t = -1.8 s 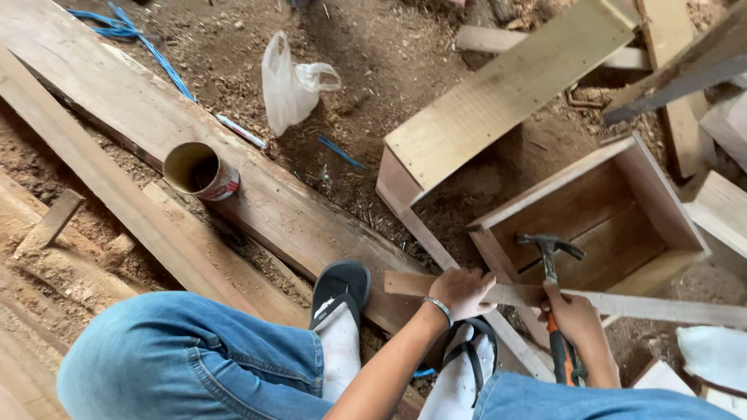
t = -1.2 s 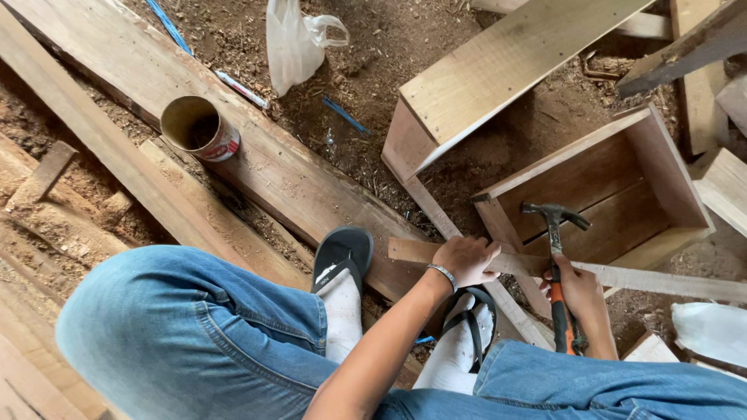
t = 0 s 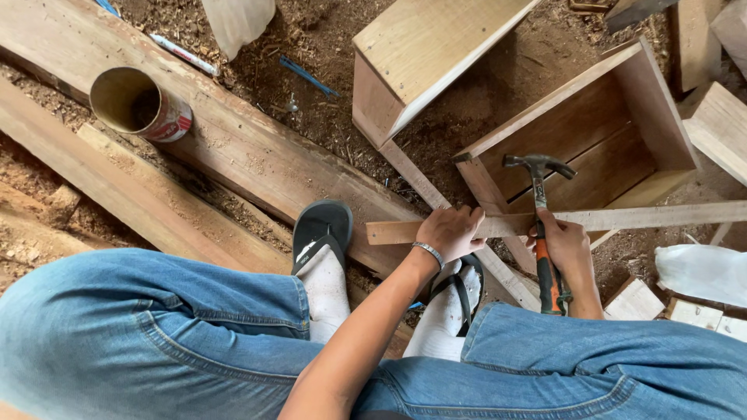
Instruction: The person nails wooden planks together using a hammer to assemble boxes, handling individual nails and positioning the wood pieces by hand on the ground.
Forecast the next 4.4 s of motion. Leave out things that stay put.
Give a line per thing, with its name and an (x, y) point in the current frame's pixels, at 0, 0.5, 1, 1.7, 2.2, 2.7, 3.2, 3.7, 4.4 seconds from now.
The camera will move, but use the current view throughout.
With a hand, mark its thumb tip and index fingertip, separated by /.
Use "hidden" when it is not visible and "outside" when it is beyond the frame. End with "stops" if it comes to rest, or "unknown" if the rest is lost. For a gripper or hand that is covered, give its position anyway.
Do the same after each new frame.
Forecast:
long narrow wooden strip: (572, 220) (548, 225) (551, 227) (569, 220) (568, 219) (575, 222) (578, 228) (576, 229) (586, 224)
small metal nail: hidden hidden hidden hidden hidden (395, 185) (400, 178) (410, 177) (391, 181)
left hand: (486, 242)/(471, 220) (483, 243)/(469, 219) (396, 183)/(395, 183) (404, 196)/(392, 198) (394, 197)/(390, 202) (385, 185)/(384, 196) (393, 181)/(387, 194) (402, 180)/(402, 194) (388, 190)/(381, 191)

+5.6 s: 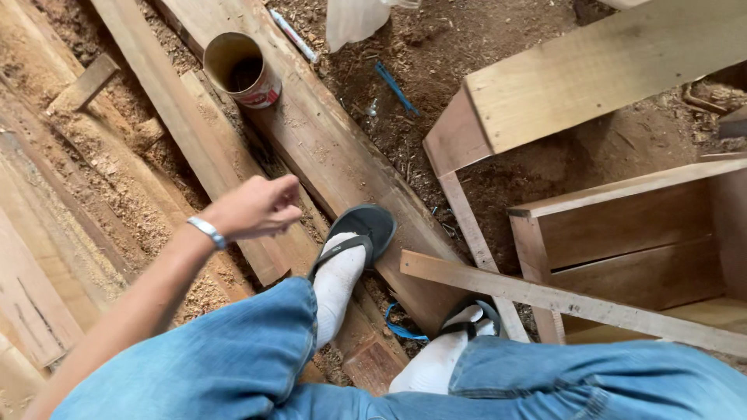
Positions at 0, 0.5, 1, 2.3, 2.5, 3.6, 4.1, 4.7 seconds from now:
claw hammer with orange and black handle: hidden outside (389, 182) (375, 208) (381, 207) (374, 206) (376, 206) (394, 206)
left hand: (301, 203)/(289, 209) (356, 177)/(354, 172) (352, 156)/(350, 147) (350, 161)/(348, 152) (350, 156)/(346, 143) (362, 188)/(320, 125) stops
right hand: (733, 335)/(708, 322) (596, 231)/(573, 235) (375, 179)/(385, 183) (362, 192)/(373, 199) (366, 192)/(374, 204) (359, 187)/(367, 197) (361, 180)/(371, 191) (387, 189)/(388, 205)

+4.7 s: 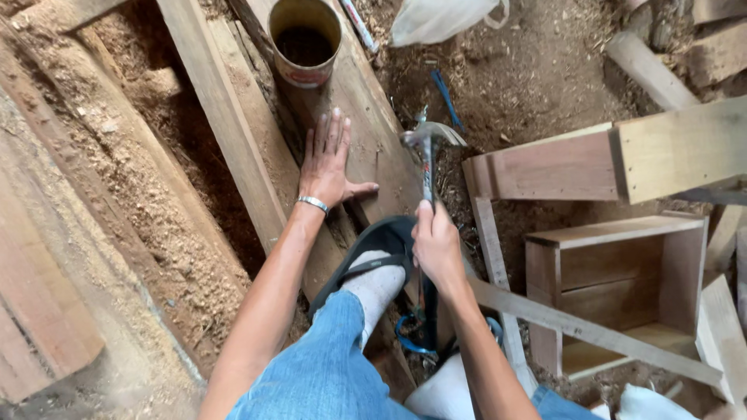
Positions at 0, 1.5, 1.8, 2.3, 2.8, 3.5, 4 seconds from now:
claw hammer with orange and black handle: (428, 228) (421, 252) (423, 263) (424, 253) (415, 239) (442, 257) (437, 250)
small metal nail: (377, 157) (362, 147) (366, 147) (376, 163) (376, 163) hidden hidden
left hand: (376, 191)/(345, 118) (376, 160)/(377, 155) (371, 161)/(375, 151) (384, 189)/(346, 117) (372, 196)/(348, 121) (375, 146)/(368, 156) (380, 157)/(371, 161)
right hand: (426, 209)/(419, 224) (407, 229)/(402, 235) (411, 240)/(406, 238) (415, 234)/(408, 251) (408, 222)/(411, 233) (431, 243)/(426, 260) (426, 242)/(421, 258)

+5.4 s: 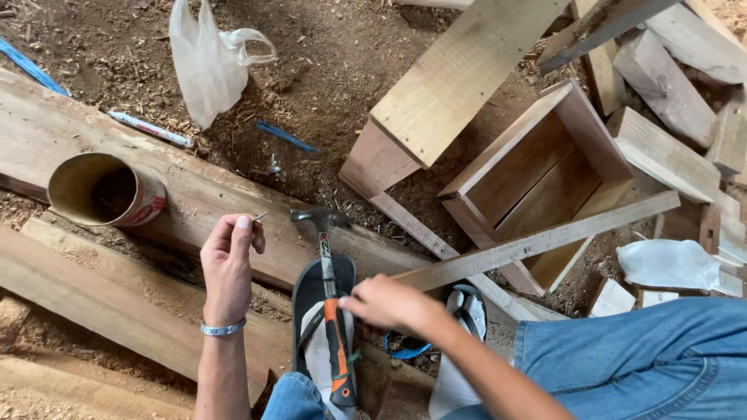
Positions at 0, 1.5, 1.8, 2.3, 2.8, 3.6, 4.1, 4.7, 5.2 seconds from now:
long narrow wooden strip: (537, 243) (509, 273) (543, 275) (549, 188) (507, 207) (507, 207) (498, 200) (506, 204) (502, 190)
small metal nail: (259, 216) (343, 214) (379, 162) hidden hidden hidden hidden hidden outside
left hand: (244, 218)/(258, 224) (342, 208)/(306, 230) (371, 171)/(341, 188) outside (374, 33)/(364, 53) (384, 43)/(372, 50) (385, 41)/(374, 45) outside outside/(390, 7)
right hand: (339, 302)/(358, 307) (549, 279)/(543, 290) (591, 291)/(574, 284) (592, 257)/(558, 226) (536, 268)/(563, 251) (541, 287)/(566, 246) (546, 279)/(515, 248) (579, 273)/(548, 281) (560, 244)/(529, 253)

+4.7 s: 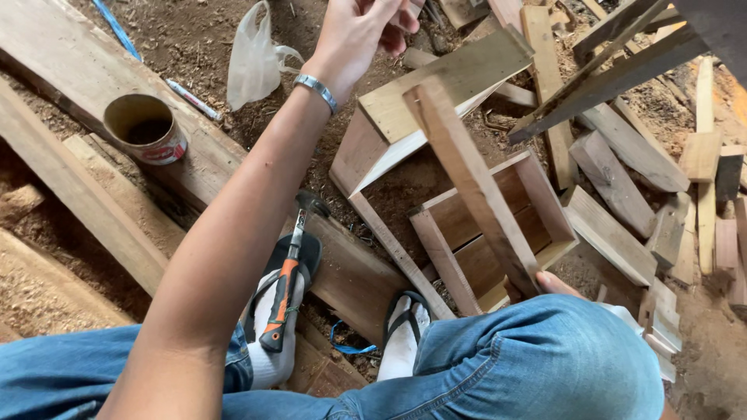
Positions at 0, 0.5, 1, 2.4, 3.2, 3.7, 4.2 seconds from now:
long narrow wooden strip: (493, 216) (494, 210) (485, 210) (490, 202) (482, 195) (479, 194) (473, 196)
small metal nail: hidden (410, 16) hidden hidden hidden (394, 77) hidden
left hand: outside/(408, 17) (395, 12)/(412, 26) (426, 30)/(439, 54) (362, 3)/(376, 34) (402, 43)/(392, 58) (400, 47)/(393, 62) (410, 55)/(394, 70)
right hand: (548, 283)/(522, 293) (539, 264)/(512, 273) (528, 276)/(502, 298) (532, 273)/(501, 250) (532, 271)/(501, 245) (545, 269)/(498, 249) (500, 262)/(516, 250)

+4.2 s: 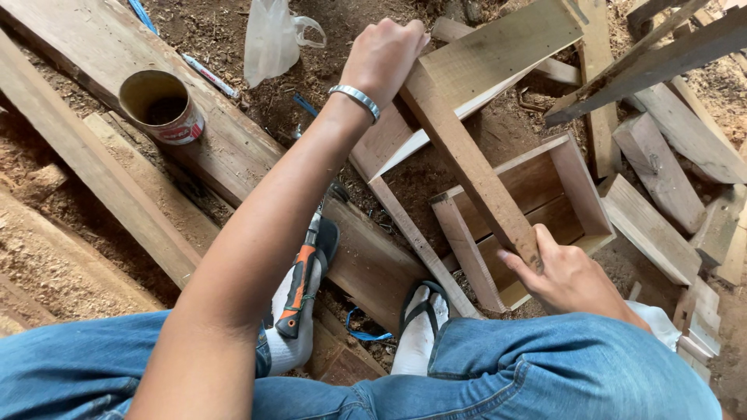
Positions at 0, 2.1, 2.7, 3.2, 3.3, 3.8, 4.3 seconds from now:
long narrow wooden strip: (487, 189) (468, 202) stops
open tin can with red and white label: (161, 107) (161, 107) (163, 100) (211, 137) (245, 154) (453, 236) (460, 260)
left hand: (427, 35)/(409, 52) (443, 71)/(426, 60) (180, 167)/(175, 150) (207, 145)/(205, 119) (245, 162)/(248, 140) (408, 280)/(429, 208) (405, 298)/(459, 199)
right hand: (512, 260)/(529, 247) (489, 42)/(468, 59) (404, 281)/(417, 274) (406, 262)/(422, 256) (412, 248)/(423, 247) (469, 231)/(477, 232) (500, 274)/(509, 274)

